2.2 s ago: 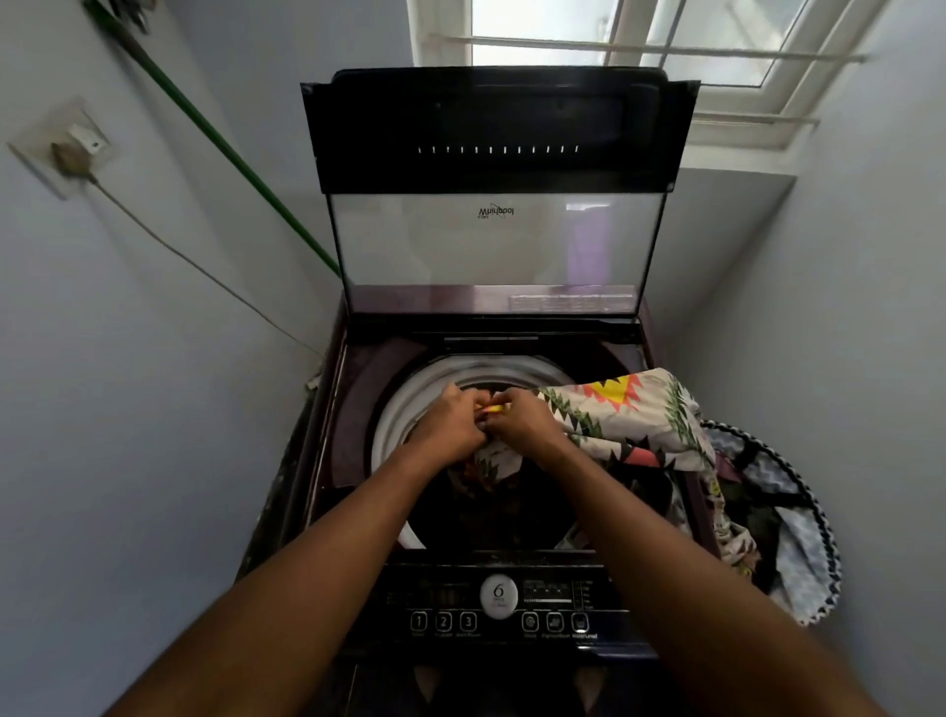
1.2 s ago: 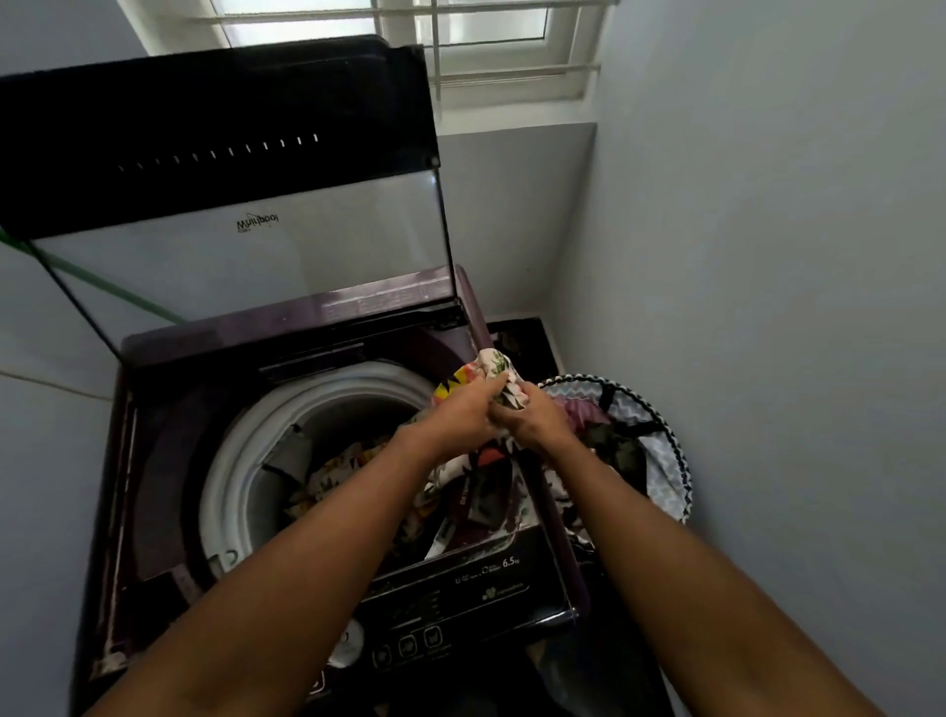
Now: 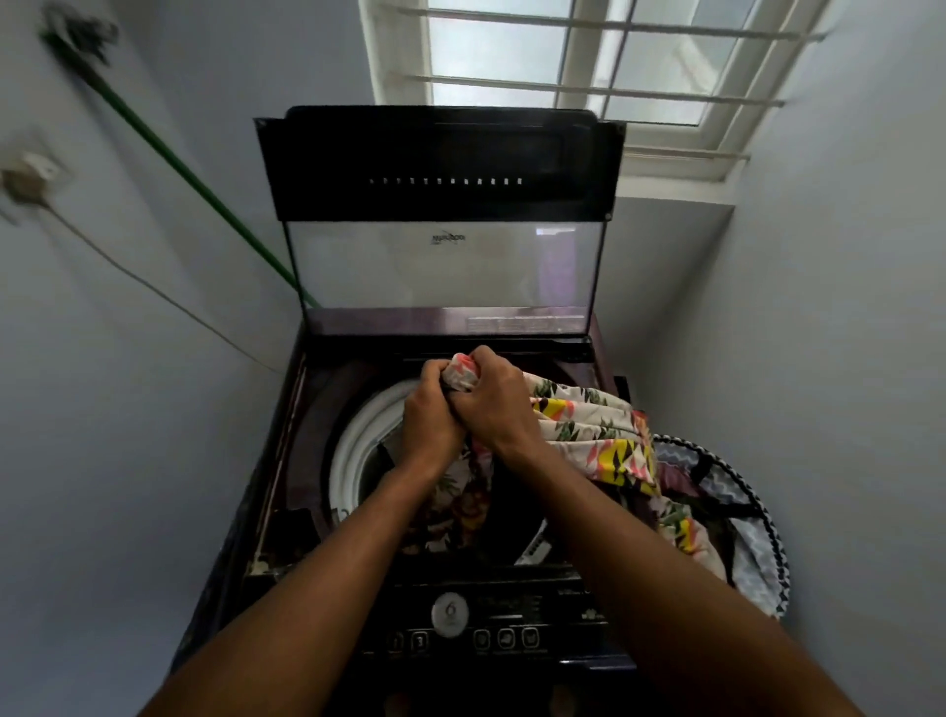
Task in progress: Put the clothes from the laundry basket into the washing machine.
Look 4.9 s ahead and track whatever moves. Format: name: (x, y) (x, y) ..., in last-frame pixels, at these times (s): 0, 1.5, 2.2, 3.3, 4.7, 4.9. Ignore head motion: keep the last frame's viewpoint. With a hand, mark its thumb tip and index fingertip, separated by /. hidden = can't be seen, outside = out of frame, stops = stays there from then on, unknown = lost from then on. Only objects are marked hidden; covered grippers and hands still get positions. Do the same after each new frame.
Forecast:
white sheet with colorful geometric print: (569, 436) (603, 434) (594, 420) (569, 447) (566, 410) (509, 422)
left hand: (468, 380)/(457, 374) (610, 466)/(622, 414) (610, 439)/(607, 409) (451, 466)/(446, 464) (554, 410)/(557, 369) (503, 406)/(493, 371)
right hand: (452, 383)/(465, 379) (595, 437)/(626, 425) (614, 425)/(622, 415) (454, 446)/(466, 436) (555, 399)/(550, 386) (501, 395)/(501, 388)

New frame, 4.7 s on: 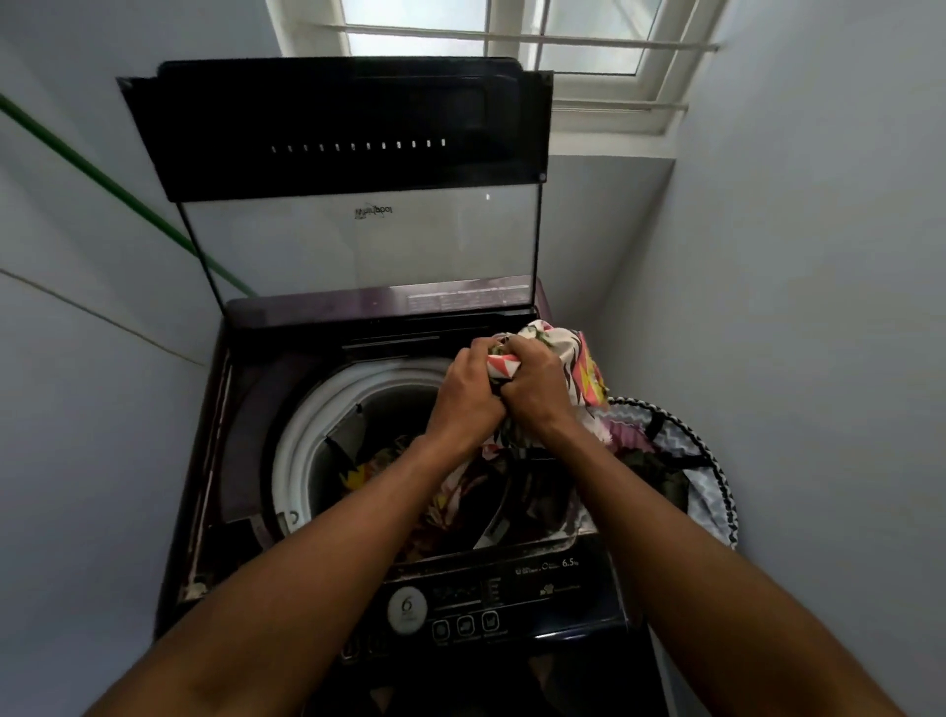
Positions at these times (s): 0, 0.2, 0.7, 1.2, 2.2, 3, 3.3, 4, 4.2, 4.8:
white sheet with colorful geometric print: (517, 384) (460, 403) (428, 477) stops
dark olive garment: (658, 476) (658, 476) (658, 476) (658, 476) (652, 489) (653, 470) (648, 421) (528, 345) (503, 350) (415, 401)
left hand: (502, 389)/(501, 345) (447, 389)/(433, 353) (406, 455)/(401, 406) (498, 412)/(509, 373) (670, 469)/(665, 456) (674, 487)/(665, 444) (667, 430)/(655, 388) (521, 367)/(509, 320) (491, 370)/(478, 323) (402, 414)/(396, 372)
right hand: (501, 377)/(495, 364) (444, 378)/(443, 371) (397, 444)/(398, 439) (511, 393)/(510, 392) (663, 483)/(663, 489) (691, 435)/(680, 451) (687, 395)/(675, 383) (540, 404)/(554, 389) (514, 384)/(524, 380) (425, 417)/(424, 407)

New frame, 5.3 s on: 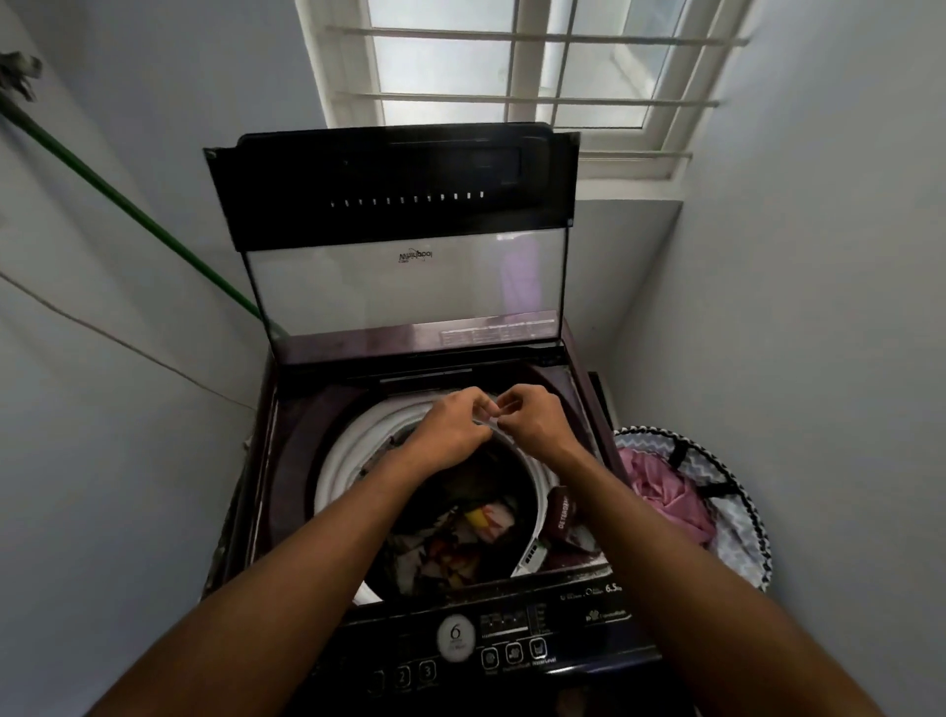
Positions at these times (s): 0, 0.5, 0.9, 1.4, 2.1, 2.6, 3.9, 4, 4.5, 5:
pink curtain: (665, 495) (665, 495) (665, 495) (661, 518) (649, 513) (685, 491) (482, 457) (488, 469) (547, 489) (555, 477)
left hand: (484, 430)/(494, 415) (613, 456)/(628, 458) (667, 465)/(675, 464) (665, 493)/(661, 488) (637, 494)/(624, 469) (677, 451)/(680, 454) (443, 421)/(437, 423) (442, 460)/(441, 443) (525, 460)/(527, 431) (639, 526)/(631, 433)
right hand: (494, 422)/(496, 415) (644, 462)/(637, 455) (690, 505)/(685, 498) (675, 512)/(669, 507) (646, 491)/(641, 489) (686, 447)/(680, 455) (454, 401)/(454, 408) (447, 426)/(448, 435) (548, 411)/(546, 394) (647, 522)/(621, 459)

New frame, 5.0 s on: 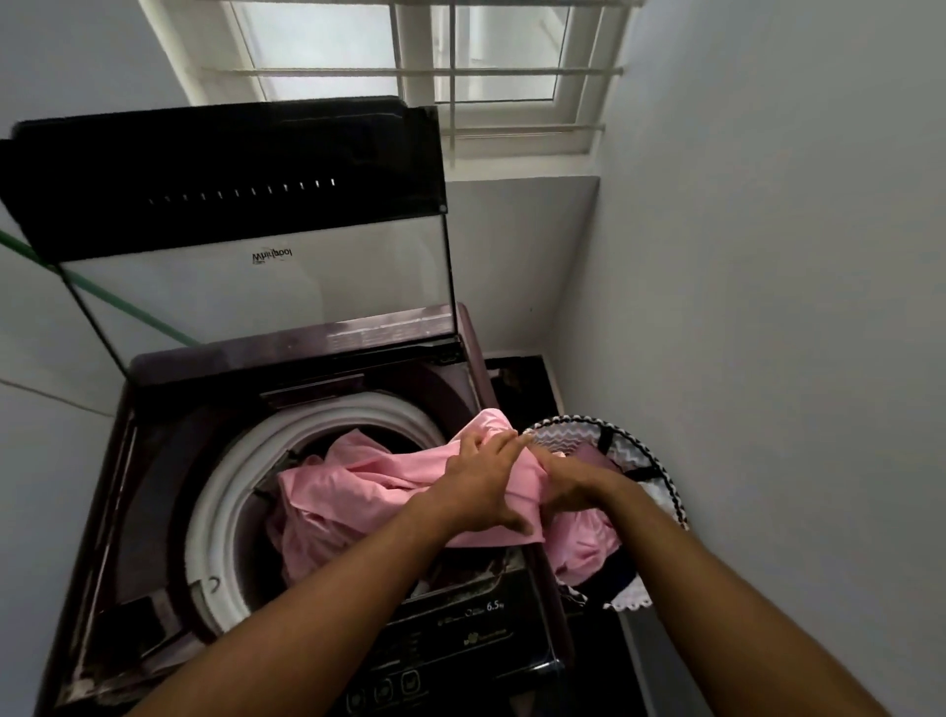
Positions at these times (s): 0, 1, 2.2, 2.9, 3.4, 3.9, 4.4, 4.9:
pink curtain: (443, 488) (336, 485) (433, 512) (470, 506) (425, 489) (394, 465) (424, 473) (429, 469)
left hand: (530, 533)/(526, 433) (277, 453)/(254, 421) (488, 513)/(476, 436) (509, 498)/(504, 429) (413, 445)/(396, 399) (290, 466)/(270, 429) (335, 504)/(341, 467) (480, 486)/(487, 410)
right hand: (543, 526)/(524, 458) (263, 432)/(274, 432) (458, 480)/(528, 435) (481, 455)/(510, 450) (398, 399)/(414, 413) (273, 455)/(288, 437) (342, 475)/(352, 456) (472, 468)/(524, 390)

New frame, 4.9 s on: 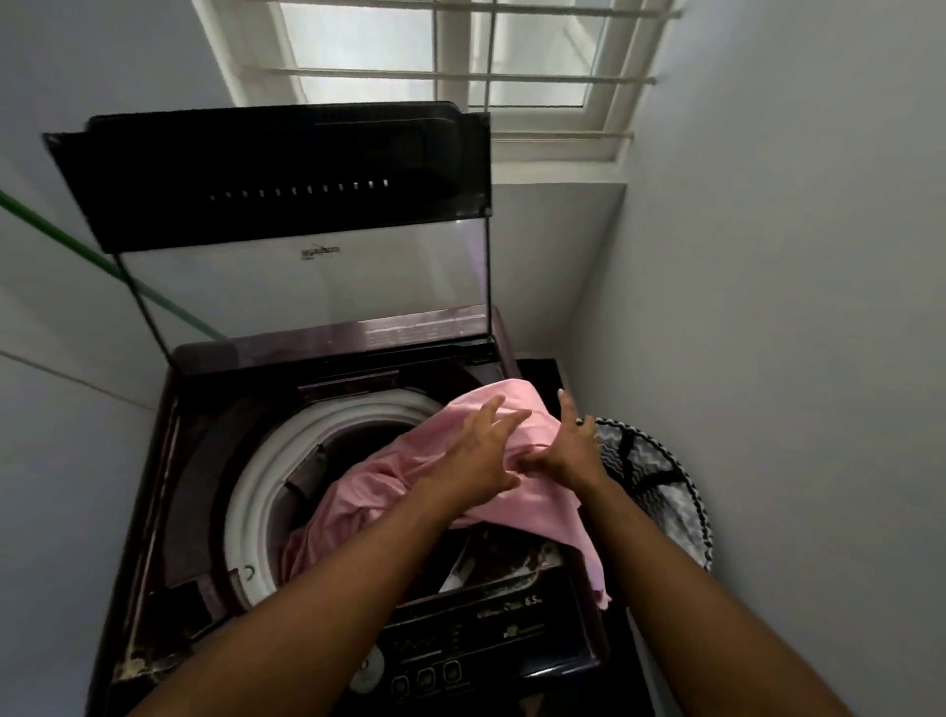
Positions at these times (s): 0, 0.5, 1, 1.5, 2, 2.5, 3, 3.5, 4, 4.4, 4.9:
pink curtain: (466, 466) (469, 462) (479, 471) (460, 448) (417, 445) (370, 516) (373, 525) (378, 524) (374, 534) (365, 482) (365, 482)
left hand: (516, 485)/(524, 410) (525, 473)/(538, 414) (504, 442)/(488, 416) (373, 445)/(364, 393) (281, 474)/(258, 434) (342, 510)/(340, 458) (330, 498)/(331, 466) (328, 515)/(343, 490) (370, 487)/(376, 463) (495, 465)/(514, 447) (621, 475)/(635, 467)
right hand: (507, 466)/(558, 392) (509, 440)/(542, 417) (498, 430)/(500, 423) (370, 438)/(362, 417) (280, 463)/(283, 440) (352, 481)/(385, 448) (356, 503)/(340, 465) (366, 522)/(369, 505) (381, 476)/(384, 471) (538, 447)/(539, 436) (645, 504)/(647, 498)

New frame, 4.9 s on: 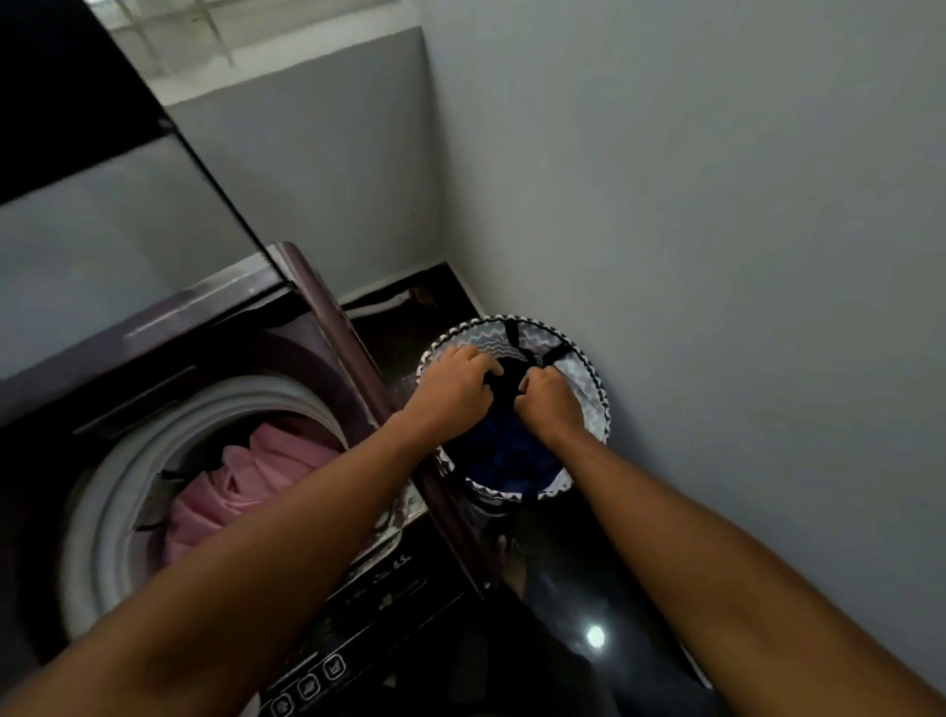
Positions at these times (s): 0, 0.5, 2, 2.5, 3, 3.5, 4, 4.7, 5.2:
navy blue cloth: (503, 448) (505, 440) (456, 374) (301, 333) (106, 402) (264, 419) (303, 443) (338, 418) (268, 446)
left hand: (481, 386)/(496, 370) (493, 381)/(495, 367) (428, 334)/(430, 295) (212, 291)/(213, 279) (30, 421)/(5, 408) (132, 530)/(124, 516) (321, 453)/(297, 384) (388, 457)/(366, 339) (242, 391)/(218, 333)
right hand: (523, 400)/(525, 391) (523, 426)/(537, 418) (478, 300)/(465, 288) (396, 359)/(399, 367) (130, 321)/(95, 356) (172, 515)/(173, 485) (320, 424)/(293, 348) (409, 389)/(380, 353) (252, 360)/(236, 359)

